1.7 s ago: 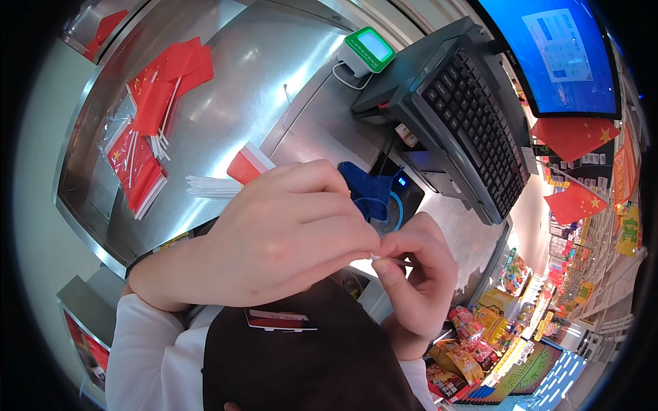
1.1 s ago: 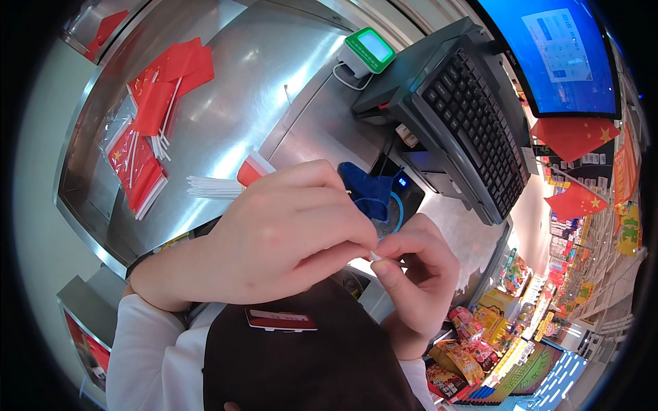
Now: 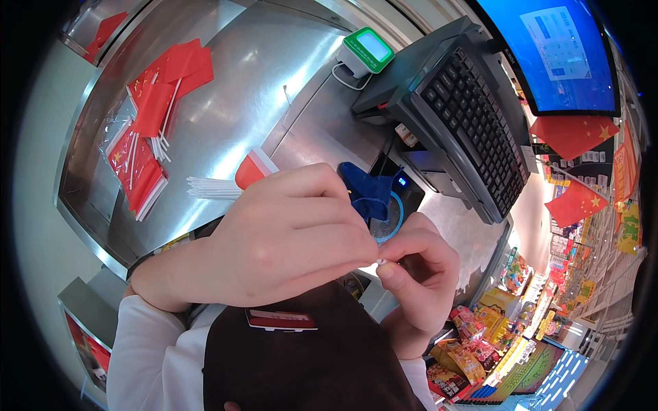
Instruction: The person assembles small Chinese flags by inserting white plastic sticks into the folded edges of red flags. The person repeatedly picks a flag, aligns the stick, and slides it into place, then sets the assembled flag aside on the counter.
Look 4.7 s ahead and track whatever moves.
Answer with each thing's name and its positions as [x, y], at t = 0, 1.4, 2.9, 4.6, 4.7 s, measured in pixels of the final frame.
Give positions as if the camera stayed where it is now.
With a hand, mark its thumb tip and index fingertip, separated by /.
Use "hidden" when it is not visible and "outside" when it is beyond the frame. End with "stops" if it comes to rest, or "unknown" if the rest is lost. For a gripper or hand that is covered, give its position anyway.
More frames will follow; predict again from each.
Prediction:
small red Chinese flag: [254, 170] [252, 177] [321, 255] [236, 173] [235, 173]
white plastic stick: [382, 262] [381, 265] [381, 271] [405, 265] [404, 265]

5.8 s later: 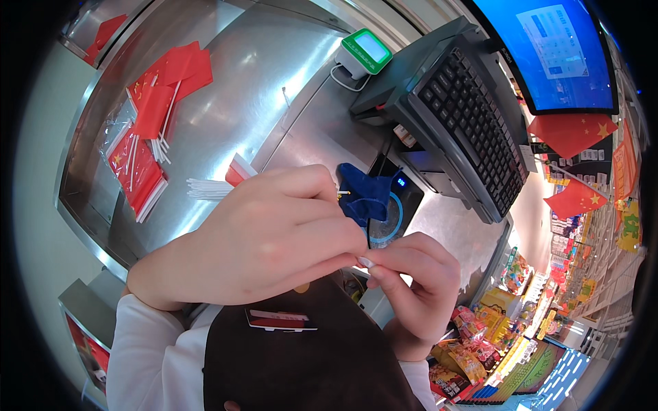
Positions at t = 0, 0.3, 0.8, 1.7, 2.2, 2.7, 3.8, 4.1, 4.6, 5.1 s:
small red Chinese flag: [240, 172] [237, 174] [240, 177] [222, 221] [220, 225] [325, 229] [243, 163] [262, 175] [215, 119] [190, 85]
white plastic stick: [370, 264] [396, 270] [393, 268] [397, 274] [411, 267] [384, 237] [372, 198] [347, 209] [194, 141] [141, 118]
left hand: [343, 264]/[349, 250] [345, 265]/[351, 251] [339, 264]/[342, 253] [333, 261]/[338, 257] [333, 262]/[336, 256] [311, 224]/[316, 216] [333, 197]/[334, 185] [331, 210]/[325, 206] [347, 223]/[348, 215] [149, 55]/[153, 54]
right hand: [366, 269]/[367, 250] [362, 269]/[369, 253] [359, 267]/[369, 251] [355, 271]/[366, 258] [361, 270]/[371, 255] [401, 248]/[410, 243] [452, 197]/[436, 188] [403, 183]/[397, 166] [322, 205]/[323, 147] [362, 199]/[371, 180]

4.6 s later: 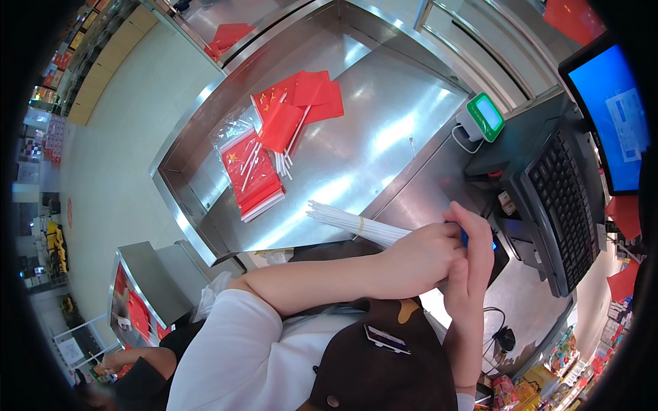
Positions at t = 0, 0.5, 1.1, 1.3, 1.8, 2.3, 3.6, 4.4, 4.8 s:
small red Chinese flag: [350, 155] [322, 114] [278, 130] stops
white plastic stick: [342, 174] [276, 133] [246, 164] stops
small red Chinese flag: hidden hidden hidden hidden hidden [254, 173] [254, 174] [257, 178] [295, 158]
left hand: [453, 274]/[456, 268] [285, 75]/[288, 75] [274, 187]/[268, 180] [271, 194]/[263, 186] [261, 191]/[260, 190] [264, 194]/[263, 193] [264, 191]/[264, 188] [243, 182]/[241, 179] [271, 172]/[276, 164]
right hand: [454, 258]/[455, 210] [457, 254]/[468, 238] [463, 263]/[470, 264] stops

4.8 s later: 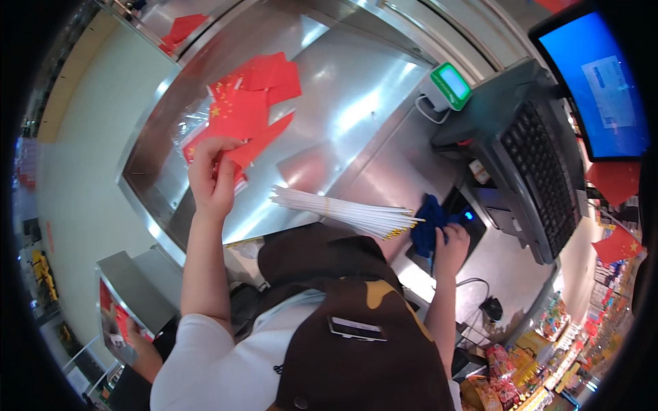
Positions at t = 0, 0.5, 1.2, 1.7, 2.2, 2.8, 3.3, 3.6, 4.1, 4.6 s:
small red Chinese flag: [252, 142] [401, 203] [404, 226] [409, 218] [421, 208] [389, 234] [355, 179] [360, 170] [338, 181] [321, 183]
bundle of white plastic sticks: [344, 212] [344, 212] [344, 212] [344, 212] [344, 212] [344, 212] [344, 212] [344, 212] [303, 201] [338, 211]
left hand: [228, 159]/[232, 149] [362, 170]/[370, 167] [396, 206]/[399, 202] [394, 202]/[395, 198] [399, 203]/[406, 194] [385, 219]/[387, 213] [392, 229]/[394, 222] [379, 220]/[382, 213] [379, 218]/[379, 212] [329, 172]/[329, 168]
right hand: [439, 229]/[447, 224] [430, 230]/[429, 204] [443, 237]/[443, 228] [437, 227]/[435, 219] [430, 229]/[431, 221] [418, 227]/[420, 215] [406, 234]/[412, 230] [408, 231]/[412, 222] [400, 233]/[404, 215] [395, 221]/[397, 205]

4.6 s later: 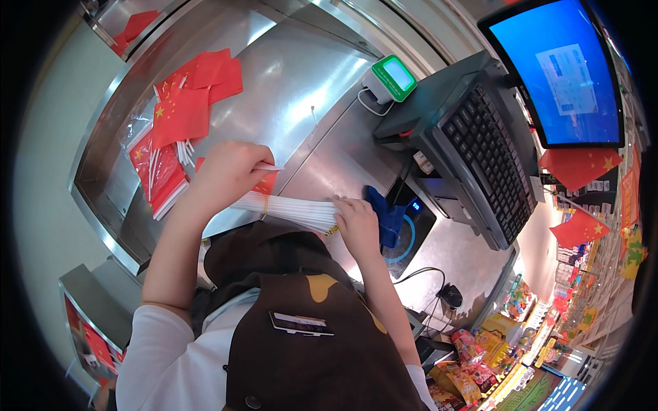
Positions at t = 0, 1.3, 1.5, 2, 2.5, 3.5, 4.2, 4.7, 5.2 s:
small red Chinese flag: [257, 181] [270, 176] [270, 175] [270, 176] [322, 252] [382, 248] [377, 244] [379, 254] [379, 255]
white plastic stick: hidden [346, 233] [378, 240] [383, 251] [385, 250] [399, 292] [394, 289] stops
bundle of white plastic sticks: [283, 209] [305, 221] stops
left hand: [265, 169]/[265, 165] [287, 217]/[285, 213] [288, 215]/[286, 211] [295, 210]/[295, 205] [352, 236]/[353, 228] [366, 287]/[380, 273] [361, 285]/[374, 268] [360, 286]/[371, 270] [360, 292]/[371, 271]
right hand: [340, 216]/[340, 199] [397, 255]/[397, 249] [423, 254]/[428, 244] [355, 238]/[352, 225] [384, 245]/[387, 232] [384, 291]/[403, 283] [380, 289]/[398, 277] stops

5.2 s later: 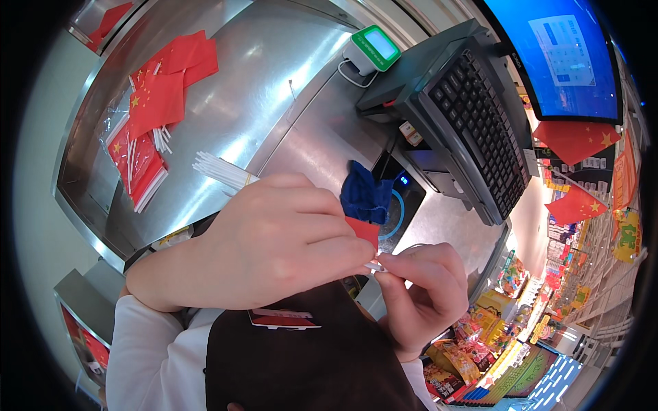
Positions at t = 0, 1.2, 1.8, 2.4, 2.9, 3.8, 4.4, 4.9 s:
small red Chinese flag: [363, 231] [249, 170] [265, 180] [349, 270] [352, 277] [353, 281] [355, 285] [313, 239]
white plastic stick: [380, 268] hidden [397, 273] [400, 273] [402, 273] [386, 274] [383, 275] [393, 278]
right hand: [368, 271]/[386, 255] [362, 269]/[373, 255] [360, 272]/[372, 257] [364, 274]/[378, 256] [370, 266]/[385, 259] [362, 276]/[386, 267] stops

